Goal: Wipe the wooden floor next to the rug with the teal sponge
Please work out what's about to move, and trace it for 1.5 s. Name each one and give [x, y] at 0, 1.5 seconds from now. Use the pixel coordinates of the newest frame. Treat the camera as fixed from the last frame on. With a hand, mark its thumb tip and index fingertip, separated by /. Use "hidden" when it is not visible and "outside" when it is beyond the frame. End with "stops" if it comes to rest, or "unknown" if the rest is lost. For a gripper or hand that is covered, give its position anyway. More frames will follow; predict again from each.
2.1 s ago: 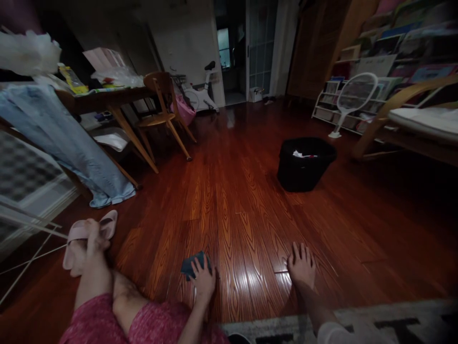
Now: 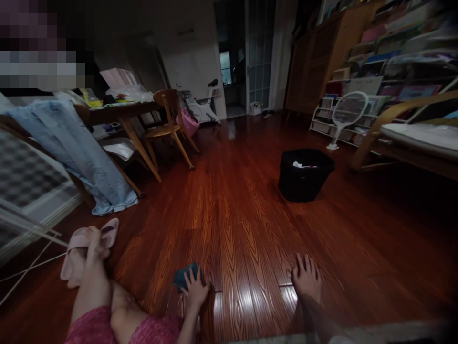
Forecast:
teal sponge: [189, 277] [265, 295]
left hand: [204, 283]/[198, 268] [276, 332]/[282, 313]

